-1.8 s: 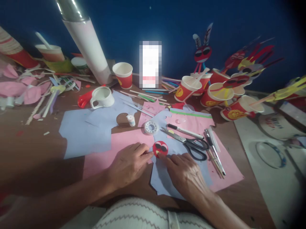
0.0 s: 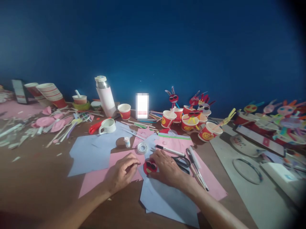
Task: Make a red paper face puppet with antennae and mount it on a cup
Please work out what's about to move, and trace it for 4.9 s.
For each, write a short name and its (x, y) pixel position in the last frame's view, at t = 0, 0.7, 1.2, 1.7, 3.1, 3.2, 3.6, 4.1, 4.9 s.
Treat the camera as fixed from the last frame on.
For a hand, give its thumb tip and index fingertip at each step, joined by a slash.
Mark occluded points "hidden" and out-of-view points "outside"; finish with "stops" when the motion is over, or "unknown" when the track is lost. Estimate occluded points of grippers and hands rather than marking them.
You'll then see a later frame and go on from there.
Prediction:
red paper face with black eyes: (150, 167) (149, 172) (162, 163) (169, 168) (164, 163) (163, 162) (164, 163) stops
left hand: (136, 164)/(141, 166) (137, 168)/(141, 164) (164, 169)/(161, 170) (165, 167)/(163, 173) (162, 166)/(164, 170) (161, 166)/(164, 170) (159, 168)/(162, 172) stops
right hand: (150, 174)/(150, 163) (150, 173)/(148, 163) (162, 166)/(165, 156) (170, 159)/(170, 166) (171, 171)/(168, 169) (169, 171)/(165, 168) (168, 169)/(162, 168) (170, 172)/(166, 172) (172, 176)/(164, 175)

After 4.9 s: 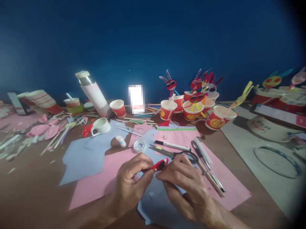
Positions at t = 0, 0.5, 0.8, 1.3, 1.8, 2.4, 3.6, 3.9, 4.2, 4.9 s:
red paper face with black eyes: (159, 165) (159, 166) (160, 166) (159, 166) (159, 166) (159, 166) (158, 165) (157, 169) (161, 172) (160, 177)
left hand: (154, 169)/(155, 176) (154, 170)/(157, 175) (153, 171)/(157, 175) (153, 170)/(157, 174) (153, 170)/(157, 174) (154, 169)/(157, 174) (154, 169)/(156, 175) (155, 169)/(155, 177) (158, 174)/(156, 183) (161, 176)/(158, 184)
right hand: (169, 180)/(157, 181) (169, 183)/(157, 180) (167, 181)/(155, 179) (168, 181)/(154, 179) (169, 181)/(154, 178) (169, 182)/(153, 177) (168, 182)/(153, 177) (168, 174)/(163, 166) (160, 174)/(161, 160) (164, 171)/(162, 156)

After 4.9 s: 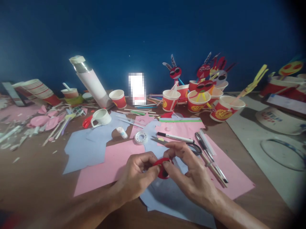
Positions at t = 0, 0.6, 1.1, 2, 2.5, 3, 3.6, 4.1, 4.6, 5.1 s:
red paper face with black eyes: (163, 168) (166, 167) (167, 167) (158, 149) (159, 150) (163, 151) (162, 150) (160, 149) (158, 154) (160, 157)
left hand: (163, 167)/(160, 175) (165, 169)/(164, 173) (163, 164)/(159, 169) (158, 156)/(159, 157) (154, 154)/(154, 158) (158, 156)/(159, 159) (157, 157)/(155, 163) (155, 156)/(155, 161) (155, 156)/(156, 161) (160, 158)/(158, 167)
right hand: (167, 162)/(165, 148) (167, 161)/(164, 146) (166, 160)/(164, 144) (163, 154)/(165, 161) (162, 157)/(163, 164) (164, 155)/(165, 164) (159, 157)/(160, 166) (159, 154)/(161, 162) (160, 159)/(160, 166) (161, 162)/(156, 167)

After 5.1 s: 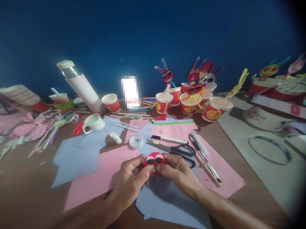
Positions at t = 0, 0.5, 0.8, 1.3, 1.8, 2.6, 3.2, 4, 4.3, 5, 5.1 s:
red paper face with black eyes: (155, 162) (155, 162) (155, 162) (155, 162) (155, 161) (152, 156) (149, 154) (152, 152) stops
left hand: (154, 164)/(153, 173) (155, 165)/(154, 173) (154, 164)/(151, 174) (154, 164)/(153, 172) (153, 163)/(152, 171) (150, 159)/(149, 166) (147, 156)/(149, 165) (144, 151)/(145, 161) (143, 152)/(144, 162) (140, 151)/(133, 162) (137, 149)/(135, 156)
right hand: (156, 168)/(151, 174) (154, 164)/(153, 173) (153, 164)/(155, 173) (155, 164)/(154, 173) (155, 165)/(152, 173) (155, 160)/(159, 173) (158, 154)/(162, 165) (159, 154)/(163, 164) (157, 156)/(162, 163) (160, 155)/(165, 163) (160, 154)/(165, 163)

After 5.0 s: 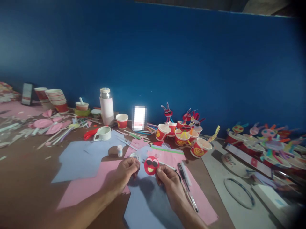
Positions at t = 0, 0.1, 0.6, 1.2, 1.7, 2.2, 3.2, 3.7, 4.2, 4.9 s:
red paper face with black eyes: (151, 165) (151, 166) (149, 168) (144, 177) (133, 188) (136, 186) (143, 187) stops
black-handled scissors: (166, 167) (166, 167) (166, 167) (166, 167) (166, 167) (162, 168) (171, 186) (175, 185) (182, 188) (182, 188)
clear pen with black tip: (188, 188) (188, 188) (188, 188) (188, 188) (188, 188) (188, 188) (188, 188) (188, 188) (188, 188) (184, 161)
thin wooden stick: (187, 191) (187, 191) (187, 191) (187, 191) (187, 191) (187, 191) (187, 191) (187, 191) (187, 191) (199, 184)
left hand: (141, 163)/(134, 172) (140, 161)/(136, 167) (143, 163)/(140, 169) (142, 162)/(141, 169) (135, 170)/(134, 178) (131, 173)/(135, 175) (112, 185)/(115, 187) (110, 179)/(113, 181) (110, 184)/(114, 177) (158, 184)/(162, 184)
right hand: (157, 168)/(158, 178) (157, 167)/(158, 177) (155, 166)/(156, 177) (156, 170)/(154, 179) (158, 171)/(157, 180) (165, 174)/(161, 173) (177, 188)/(173, 185) (179, 193)/(176, 185) outside/(157, 213) (185, 170)/(182, 170)

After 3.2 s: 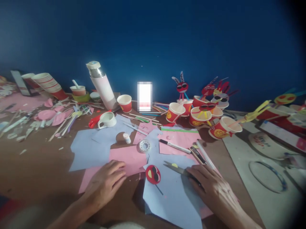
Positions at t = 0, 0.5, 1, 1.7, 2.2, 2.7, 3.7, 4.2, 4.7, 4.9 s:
black-handled scissors: (185, 173) (189, 172) (198, 176) stops
small yellow paper scrap: hidden hidden hidden (202, 142) (202, 142) (202, 142) (202, 142) (198, 149) (160, 177) (145, 164)
white marker with black cap: (175, 146) (175, 146) (175, 146) (175, 146) (175, 146) (175, 146) (171, 157) (168, 155) stops
clear pen with black tip: (198, 156) (198, 156) (198, 156) (203, 146) (209, 145) (231, 168) stops
thin wooden stick: hidden hidden (225, 184) (219, 171) (200, 159) stops
left hand: (123, 174)/(126, 175) (119, 169)/(123, 170) (121, 172)/(124, 166) (171, 176)/(176, 177) (166, 169)/(170, 174) (166, 162)/(171, 160) (178, 141)/(183, 131) (174, 171)/(170, 171) (160, 160)/(165, 170) (149, 150)/(150, 160)
right hand: (193, 176)/(187, 171) (195, 180)/(191, 171) (171, 215)/(171, 199) (201, 156)/(198, 155) (211, 150)/(207, 151) (193, 147)/(185, 143) (195, 142)/(195, 146) (202, 156)/(199, 158) (171, 172)/(170, 177) (184, 152)/(184, 152)

